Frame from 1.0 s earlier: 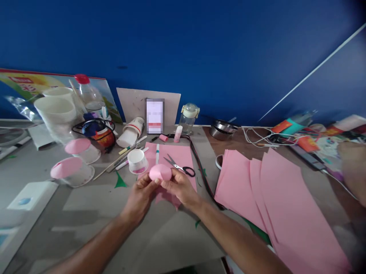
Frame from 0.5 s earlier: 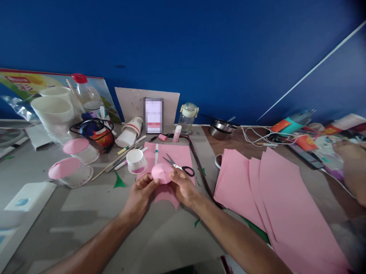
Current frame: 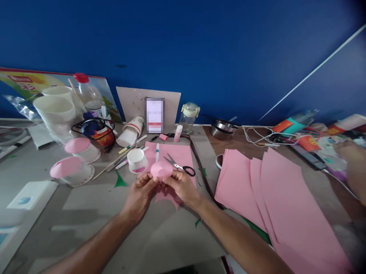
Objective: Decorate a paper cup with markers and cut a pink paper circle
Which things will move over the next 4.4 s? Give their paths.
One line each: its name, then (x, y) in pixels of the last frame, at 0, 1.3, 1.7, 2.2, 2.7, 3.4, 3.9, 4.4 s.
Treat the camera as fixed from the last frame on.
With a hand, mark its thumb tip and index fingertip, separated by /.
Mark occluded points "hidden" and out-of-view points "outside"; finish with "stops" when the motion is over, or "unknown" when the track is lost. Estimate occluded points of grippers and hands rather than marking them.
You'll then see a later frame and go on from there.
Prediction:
pink paper cone lid: (161, 170) (165, 174) (167, 171) (163, 181) stops
decorated white paper cup: (137, 161) (137, 161) (137, 161) (137, 161) (136, 160) (146, 166) stops
white and pink glue stick: (178, 133) (178, 133) (178, 133) (178, 133) (178, 133) (177, 133) (171, 132) (159, 144)
left hand: (161, 177)/(158, 179) (161, 178)/(157, 185) (158, 177)/(156, 182) (142, 166)/(127, 151) (143, 165)/(131, 151) (149, 170)/(142, 159) stops
right hand: (160, 178)/(161, 181) (176, 167)/(169, 164) (172, 171)/(171, 161) (170, 178)/(165, 171) (183, 158)/(183, 153) (174, 137)/(177, 138) (175, 139)/(177, 135) (166, 137)/(166, 136)

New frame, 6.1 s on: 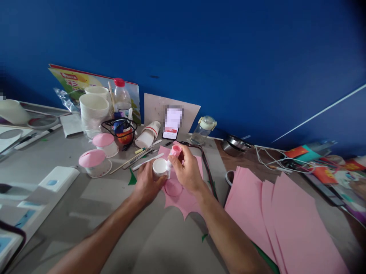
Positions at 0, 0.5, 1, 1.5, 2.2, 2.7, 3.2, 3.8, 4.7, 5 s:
white and pink glue stick: (174, 154) (166, 157) (164, 160) (170, 158) (164, 156) (172, 155) (165, 155) (164, 161) (164, 161) (182, 145)
right hand: (170, 155)/(171, 148) (167, 157)/(167, 147) (163, 161)/(161, 146) (167, 163)/(162, 148) (163, 159)/(160, 146) (169, 155)/(169, 148) (165, 156)/(164, 149) (164, 164)/(159, 155) (165, 162)/(161, 159) (187, 145)/(190, 143)

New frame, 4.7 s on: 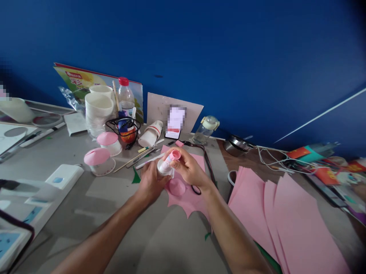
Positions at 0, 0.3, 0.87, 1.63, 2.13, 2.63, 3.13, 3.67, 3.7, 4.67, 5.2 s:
pink paper cone lid: (177, 187) (177, 187) (177, 187) (177, 187) (177, 187) (177, 188) (175, 187) (177, 186) (179, 184) (164, 166) (163, 167)
white and pink glue stick: (170, 160) (187, 145) (200, 145) (193, 142) stops
right hand: (170, 161)/(166, 158) (192, 144)/(194, 142) (202, 150)/(204, 147) (189, 147)/(191, 144) (189, 146)/(192, 140) (182, 185)/(175, 181) (170, 197)/(173, 173) (176, 187)/(174, 171) (177, 186)/(175, 170) (160, 176)/(159, 162) (159, 189)/(157, 159)

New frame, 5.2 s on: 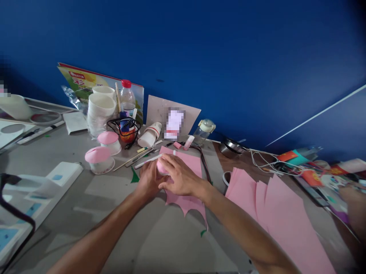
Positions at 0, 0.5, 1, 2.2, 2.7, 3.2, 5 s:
pink paper cone lid: (162, 166) (161, 166) (162, 165) (169, 168) (170, 170) (170, 170) hidden
decorated white paper cup: (161, 174) hidden hidden (167, 178) (167, 179) (166, 179) hidden
left hand: (164, 174)/(162, 161) (164, 174)/(163, 164) (164, 174)/(163, 164) (165, 176)/(164, 165) (166, 177)/(165, 169) (167, 177)/(166, 168) unknown
right hand: (158, 187)/(156, 159) (153, 190)/(154, 161) (155, 187)/(156, 158) (167, 181)/(169, 160) (170, 170)/(168, 163) (168, 169)/(166, 162) (182, 170)/(179, 159)

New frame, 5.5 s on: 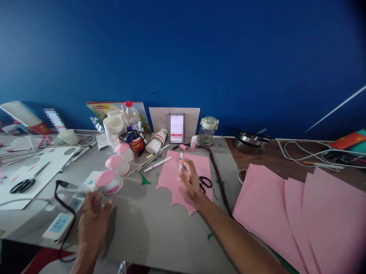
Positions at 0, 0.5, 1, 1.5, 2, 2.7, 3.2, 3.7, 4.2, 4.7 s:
plain white paper cup: (113, 127) (113, 127) (113, 127) (113, 127) (113, 127) (113, 127) (113, 127) (117, 122) (117, 121) (116, 99)

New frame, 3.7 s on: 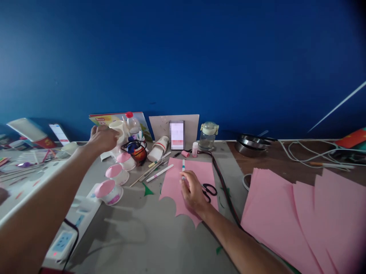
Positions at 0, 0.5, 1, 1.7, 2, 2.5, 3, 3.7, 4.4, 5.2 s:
plain white paper cup: (118, 132) (118, 132) (117, 112) (177, 174) (179, 175) (183, 180) (172, 170) (164, 164) (165, 165) (159, 161)
white marker with teal band: (183, 170) (183, 170) (183, 170) (183, 170) (183, 170) (183, 170) (183, 170) (183, 170) (180, 171) (169, 179)
left hand: (118, 135)/(118, 134) (120, 137)/(114, 137) (108, 122)/(110, 124) (173, 175)/(172, 161) (173, 178)/(173, 164) (180, 184)/(181, 172) (172, 180)/(177, 169) (164, 171)/(168, 169) (163, 171)/(172, 167) (154, 166)/(164, 160)
right hand: (182, 179)/(178, 175) (182, 179)/(178, 175) (184, 179)/(179, 174) (181, 178)/(179, 168) (188, 173)/(186, 165) (191, 170)/(188, 164) (190, 171)/(187, 166) (179, 186)/(181, 184) (177, 185)/(177, 180) (171, 199)/(165, 192)

